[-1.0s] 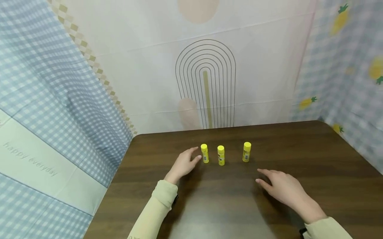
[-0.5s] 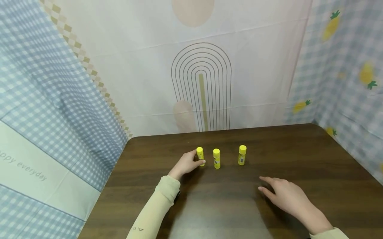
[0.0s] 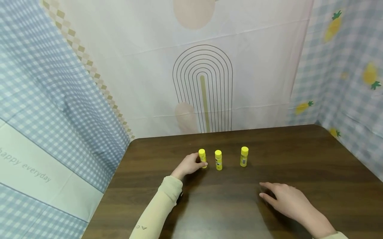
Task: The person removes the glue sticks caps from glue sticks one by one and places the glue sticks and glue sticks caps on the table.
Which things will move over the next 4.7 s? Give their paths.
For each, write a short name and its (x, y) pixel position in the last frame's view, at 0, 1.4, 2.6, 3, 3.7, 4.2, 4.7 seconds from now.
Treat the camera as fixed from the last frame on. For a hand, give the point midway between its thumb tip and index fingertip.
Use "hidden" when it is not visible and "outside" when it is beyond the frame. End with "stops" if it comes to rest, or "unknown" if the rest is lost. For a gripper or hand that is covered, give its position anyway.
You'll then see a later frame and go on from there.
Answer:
yellow glue stick: (203, 160) (197, 139) (218, 175) (217, 185) (215, 194) (213, 189) (212, 189)
yellow glue stick cap: (202, 152) (209, 137) (235, 176) (234, 187) (234, 194) (231, 188) (231, 188)
left hand: (207, 163) (202, 142) (223, 179) (222, 190) (221, 200) (218, 192) (219, 193)
right hand: (260, 191) (257, 185) (232, 179) (231, 190) (232, 196) (231, 191) (231, 192)

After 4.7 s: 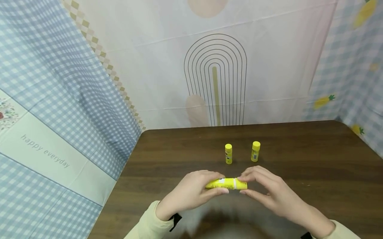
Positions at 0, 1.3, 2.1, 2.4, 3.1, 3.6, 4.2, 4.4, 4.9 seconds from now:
yellow glue stick: (221, 183) (218, 187) (218, 188) (219, 189) (221, 191) stops
yellow glue stick cap: (242, 184) (239, 185) (239, 186) (240, 187) (244, 189) (242, 190) stops
left hand: (228, 187) (225, 191) (224, 193) stops

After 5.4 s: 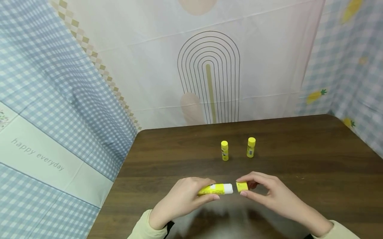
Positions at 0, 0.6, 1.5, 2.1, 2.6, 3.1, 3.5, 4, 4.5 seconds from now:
yellow glue stick: (215, 189) (207, 189) (206, 191) (195, 174) (182, 160) (173, 156) (169, 159) (168, 164) (167, 165)
yellow glue stick cap: (242, 187) (294, 174) (305, 180) stops
left hand: (219, 192) (210, 193) (211, 193) (199, 176) (189, 161) (180, 158) (174, 159) (172, 163) (171, 165)
right hand: (241, 189) (290, 174) (301, 180) (301, 182) stops

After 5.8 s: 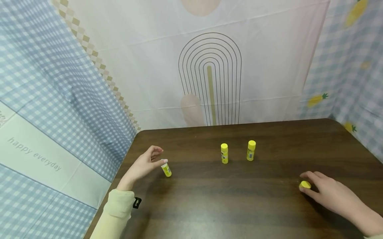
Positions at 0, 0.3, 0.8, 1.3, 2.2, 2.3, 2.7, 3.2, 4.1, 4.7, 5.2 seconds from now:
yellow glue stick: (224, 155) (224, 155) (224, 155) (225, 155) (224, 146) (224, 144) (220, 139) (213, 135) (220, 160) (224, 168) (224, 173)
yellow glue stick cap: (224, 147) (224, 147) (224, 147) (224, 147) (223, 137) (222, 134) (219, 130) (224, 131) (235, 161) (238, 169) (238, 175)
left hand: (167, 155) (183, 152) (219, 153) (228, 160) (228, 149) (228, 147) (226, 141) (217, 137) (222, 160) (225, 167) (226, 173)
right hand: (301, 183) (303, 184) (307, 186) (304, 187) (303, 188) (303, 188) (303, 189) (302, 191) (262, 171) (236, 172) (237, 177)

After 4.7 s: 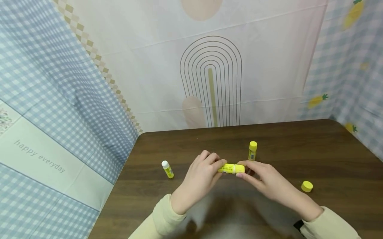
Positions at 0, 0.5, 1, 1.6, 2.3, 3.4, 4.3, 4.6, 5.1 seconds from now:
yellow glue stick: (226, 168) (226, 173) (226, 174) (224, 176) (227, 174) (225, 171) (223, 177) stops
yellow glue stick cap: (240, 169) (240, 175) (242, 175) (241, 178) (243, 174) (242, 171) (241, 177) stops
left hand: (227, 167) (228, 173) (229, 175) (229, 180) (228, 175) (227, 171) (226, 180) stops
right hand: (237, 172) (239, 177) (240, 177) (240, 179) (239, 175) (240, 173) (238, 180) stops

